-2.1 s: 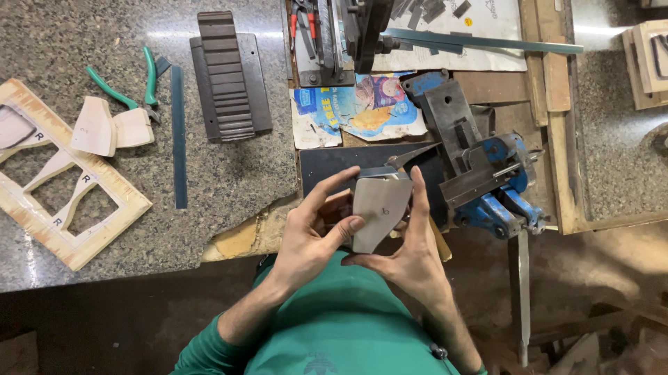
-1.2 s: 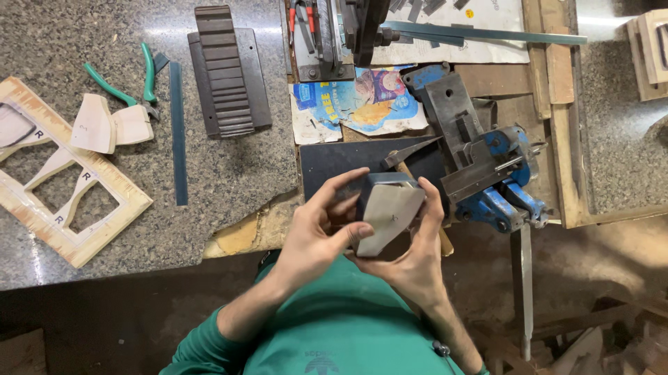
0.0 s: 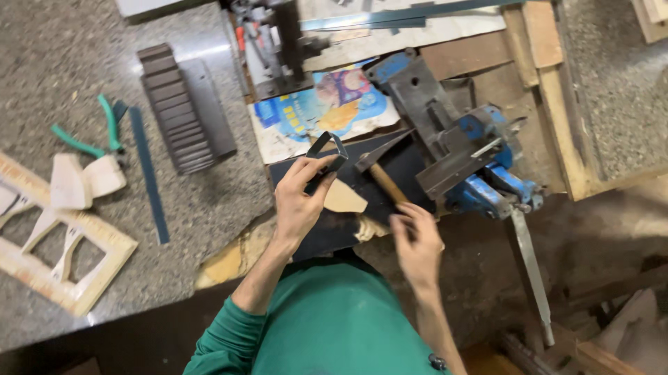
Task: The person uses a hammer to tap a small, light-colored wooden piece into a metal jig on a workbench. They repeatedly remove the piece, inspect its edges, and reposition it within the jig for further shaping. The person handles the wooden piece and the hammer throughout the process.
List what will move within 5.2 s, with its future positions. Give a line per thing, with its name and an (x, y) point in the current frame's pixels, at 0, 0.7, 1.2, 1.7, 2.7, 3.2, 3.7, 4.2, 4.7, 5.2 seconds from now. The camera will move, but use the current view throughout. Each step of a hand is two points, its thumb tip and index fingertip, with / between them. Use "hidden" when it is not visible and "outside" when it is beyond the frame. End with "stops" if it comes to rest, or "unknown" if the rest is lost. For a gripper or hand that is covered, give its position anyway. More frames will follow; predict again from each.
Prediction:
small light wooden piece marked 30: (343, 198) (343, 198) (343, 198) (343, 198) (343, 198) (343, 198) (343, 198) (340, 199) (330, 186) (294, 186)
bent dark steel band: (327, 158) (409, 94) (412, 102) (403, 98) (403, 93) (430, 101) (337, 104) (256, 173) (262, 186) (284, 184)
long steel lever of the blue bending machine: (530, 273) (515, 291) (509, 298) (502, 284) (519, 285) (541, 309) (528, 277) (483, 291) stops
left hand: (333, 177)/(332, 156) (411, 115)/(417, 105) (400, 121)/(417, 115) (403, 120)/(414, 113) (382, 113)/(402, 107) (412, 117)/(428, 112) (331, 119)/(337, 102) (220, 182)/(237, 158) (236, 193)/(251, 173) (269, 199)/(281, 183)
right hand: (396, 219)/(401, 208) (556, 352)/(570, 349) (527, 339)/(540, 338) (527, 336)/(539, 336) (534, 334)/(546, 326) (539, 330)/(552, 327) (493, 269)/(509, 255) (334, 195)/(334, 175) (317, 193)/(335, 159) (290, 213)/(294, 156)

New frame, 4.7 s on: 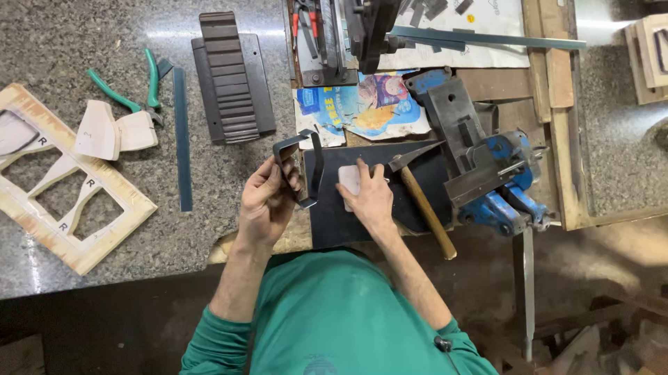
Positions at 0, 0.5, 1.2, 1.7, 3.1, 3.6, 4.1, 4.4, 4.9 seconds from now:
small light wooden piece marked 30: (350, 183) (351, 170) (359, 204) (359, 217) (373, 210) (369, 224) (367, 212) (305, 193) (273, 164)
bent dark steel band: (301, 167) (330, 168) (350, 190) (359, 187) (354, 186) (348, 203) (350, 194) (293, 189) (272, 158)
hammer with wooden handle: (421, 203) (421, 203) (421, 203) (421, 203) (421, 203) (421, 203) (421, 203) (421, 203) (420, 189)
left hand: (275, 168)/(291, 151) (312, 180)/(326, 166) (336, 211)/(359, 188) (330, 195)/(352, 173) (340, 207)/(356, 171) (334, 235)/(365, 185) (347, 229)/(356, 177) (298, 201)/(297, 171) (278, 168)/(262, 148)
right hand: (338, 187)/(361, 158) (340, 196)/(366, 140) (348, 229)/(373, 177) (381, 217)/(395, 173) (370, 244)/(395, 194) (367, 258)/(391, 206) (357, 245)/(379, 199) (354, 220)/(365, 187) (415, 191)/(425, 178)

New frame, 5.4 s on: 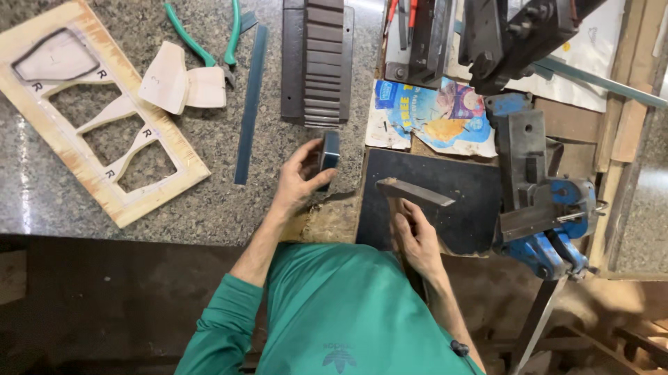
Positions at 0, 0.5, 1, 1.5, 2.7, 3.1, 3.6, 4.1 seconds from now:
small light wooden piece marked 30: (325, 161) (329, 196) (321, 224) (315, 214) (316, 209) (311, 209) (314, 210) (316, 206)
bent dark steel band: (331, 156) (338, 190) (324, 219) (320, 210) (323, 202) (316, 203) (321, 204) (322, 198)
hammer with wooden handle: (402, 221) (402, 231) (390, 239) (370, 242) (364, 220) (348, 231) (340, 219) (358, 236)
left hand: (332, 177)/(320, 143) (340, 211)/(321, 173) (330, 227)/(317, 203) (327, 223)/(312, 202) (332, 219)/(304, 202) (331, 220)/(306, 199) (332, 220)/(308, 201) (332, 220)/(310, 202)
right hand: (394, 219)/(394, 201) (394, 236)/(403, 213) (378, 241)/(383, 214) (365, 244)/(367, 220) (366, 228)/(366, 199) (356, 238)/(356, 219) (356, 228)/(348, 196) (355, 239)/(352, 221)

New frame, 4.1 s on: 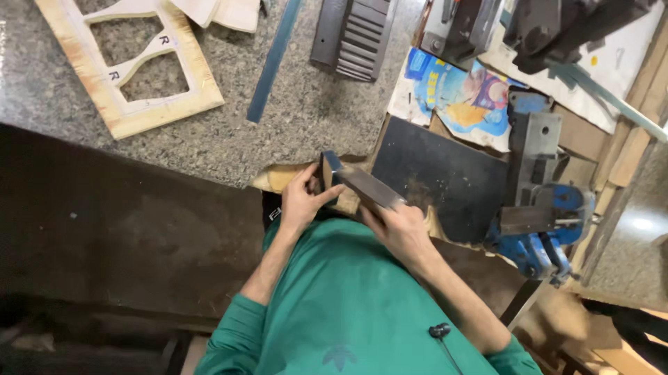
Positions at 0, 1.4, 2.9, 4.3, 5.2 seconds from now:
small light wooden piece marked 30: (326, 175) (394, 219) (387, 273) (420, 232) (312, 175)
bent dark steel band: (333, 169) (402, 189) (397, 239) (420, 201) (291, 157)
hammer with wooden handle: (373, 205) (492, 225) stops
left hand: (339, 192)/(320, 170) (387, 220)/(384, 173) (386, 269)/(393, 237) (393, 207)/(435, 188) (294, 175)/(292, 148)
right hand: (361, 213)/(362, 194) (414, 216)/(424, 182) (416, 270)/(394, 236) (393, 262)/(460, 216) (318, 191)/(328, 152)

